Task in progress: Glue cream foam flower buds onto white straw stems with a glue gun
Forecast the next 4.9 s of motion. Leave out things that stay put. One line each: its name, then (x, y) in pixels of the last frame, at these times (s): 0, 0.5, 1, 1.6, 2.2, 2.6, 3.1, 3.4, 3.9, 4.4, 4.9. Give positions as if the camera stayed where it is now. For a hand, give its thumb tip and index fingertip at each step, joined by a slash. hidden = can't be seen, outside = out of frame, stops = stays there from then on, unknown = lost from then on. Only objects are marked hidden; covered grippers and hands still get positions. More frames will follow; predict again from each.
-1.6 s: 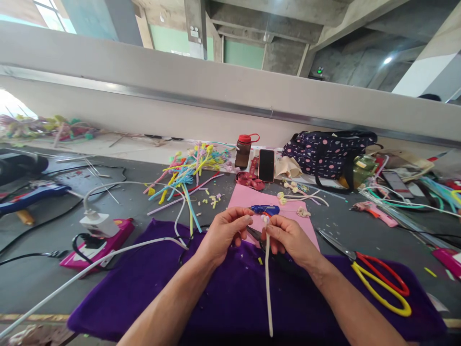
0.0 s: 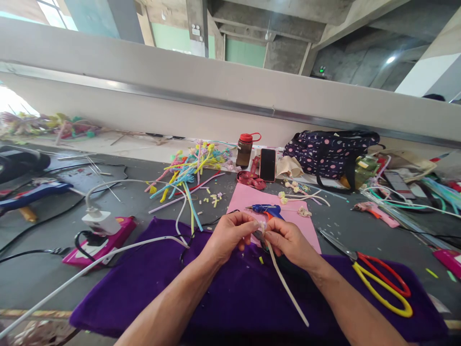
white stem with cream flower bud: (279, 273) (280, 273) (285, 268) (286, 269) (282, 275) (269, 270) (260, 276) (253, 275) (250, 273) (247, 273) (234, 288)
left hand: (260, 223)/(256, 227) (260, 224)/(255, 231) (257, 218)/(256, 228) (268, 227)/(265, 231) (268, 226)/(266, 231) (264, 221)/(260, 230) (266, 223)/(266, 233) (270, 228)/(266, 236) (271, 229)/(266, 236) (270, 230)/(265, 237) (272, 238)/(266, 244)
right hand: (264, 233)/(267, 241) (265, 233)/(267, 241) (269, 230)/(272, 236) (269, 227)/(272, 232) (269, 227)/(270, 233) (264, 229)/(268, 236) (276, 219)/(275, 227) (276, 222)/(274, 224) (273, 223)/(274, 230) (280, 216)/(276, 226) (273, 242)/(266, 226)

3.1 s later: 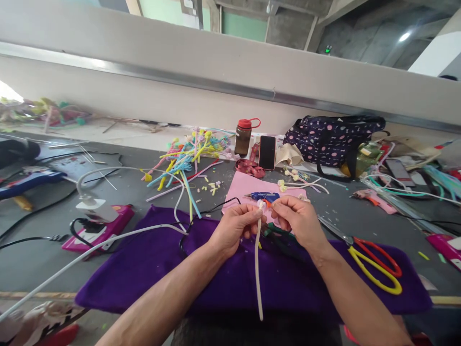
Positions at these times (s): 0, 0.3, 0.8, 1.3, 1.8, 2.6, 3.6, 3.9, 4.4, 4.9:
white stem with cream flower bud: (256, 259) (250, 259) (247, 257) (244, 257) (231, 271) (230, 272) (231, 268) (231, 268) (230, 269) (231, 258)
left hand: (263, 210)/(264, 219) (267, 214)/(263, 222) (268, 216)/(263, 222) (268, 217)/(262, 223) (270, 225)/(264, 230) (271, 228)/(264, 232) (269, 224)/(263, 228) stops
right hand: (274, 206)/(272, 213) (274, 209)/(271, 211) (271, 209)/(272, 216) (278, 203)/(273, 212) (271, 228)/(264, 212) (271, 228)/(264, 222) (274, 220)/(267, 211) (272, 224)/(267, 217) stops

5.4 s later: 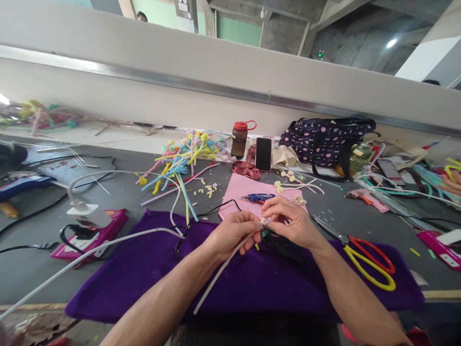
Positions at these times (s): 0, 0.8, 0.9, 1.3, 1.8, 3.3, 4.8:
right hand: (268, 225)/(263, 218) (267, 225)/(261, 214) (266, 225)/(262, 214) (265, 223)/(262, 214) (270, 217)/(264, 216) (269, 211)/(262, 218) (264, 223)/(260, 213)

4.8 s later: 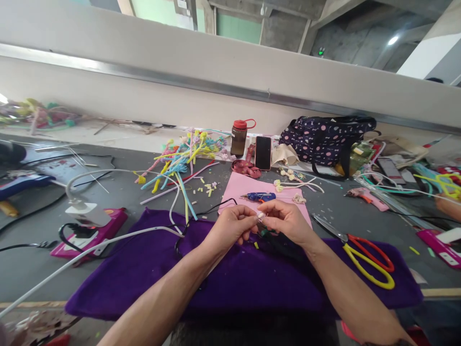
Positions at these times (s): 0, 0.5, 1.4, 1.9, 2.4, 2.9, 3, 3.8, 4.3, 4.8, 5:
right hand: (262, 221)/(259, 212) (261, 220)/(256, 213) (265, 217)/(264, 218) (264, 216)/(265, 220) (264, 216)/(264, 219) (270, 219)/(263, 209) (269, 224)/(261, 209) (264, 226)/(261, 222) (263, 227)/(261, 222) (264, 228)/(262, 222) (266, 225)/(261, 216)

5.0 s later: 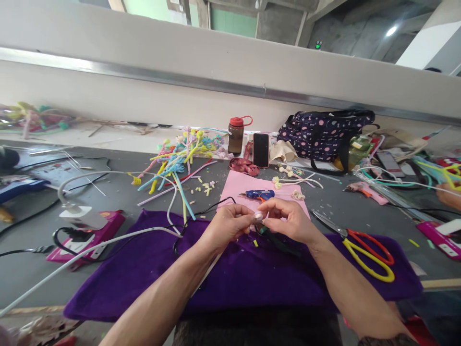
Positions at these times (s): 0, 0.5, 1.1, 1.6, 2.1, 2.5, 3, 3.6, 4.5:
white stem with cream flower bud: (219, 257) (258, 218) (258, 214) (260, 219) (259, 217) (259, 218) (226, 248) (227, 248) (232, 261)
right hand: (264, 223)/(259, 214) (261, 219)/(259, 218) (266, 213)/(260, 209) (265, 215)/(261, 218) (265, 215)/(262, 219) (265, 215)/(264, 220) (263, 212)/(259, 217) (259, 219)/(256, 216) (262, 224)/(256, 219)

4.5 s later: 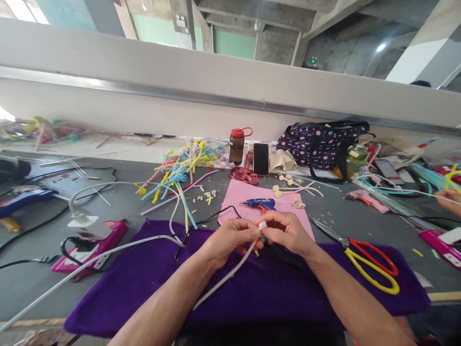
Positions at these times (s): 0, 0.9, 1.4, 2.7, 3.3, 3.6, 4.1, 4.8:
white stem with cream flower bud: (234, 270) (232, 273) (231, 258) (233, 260) (235, 261) (232, 260) (254, 277) (249, 261)
scissors with red and yellow handles: (356, 253) (356, 253) (356, 253) (356, 253) (354, 242) (357, 235) (351, 241) (264, 243)
left hand: (262, 231)/(261, 238) (261, 226)/(258, 232) (250, 214)/(247, 222) (252, 215)/(249, 222) (254, 216)/(250, 223) (253, 216)/(249, 222) (255, 221)/(249, 228) (247, 217)/(245, 220)
right hand: (264, 232)/(258, 228) (264, 224)/(261, 225) (279, 209)/(282, 214) (350, 237)/(351, 239) (373, 256)/(356, 236) (385, 249)/(362, 222) (339, 247)/(337, 219) (264, 254)/(261, 214)

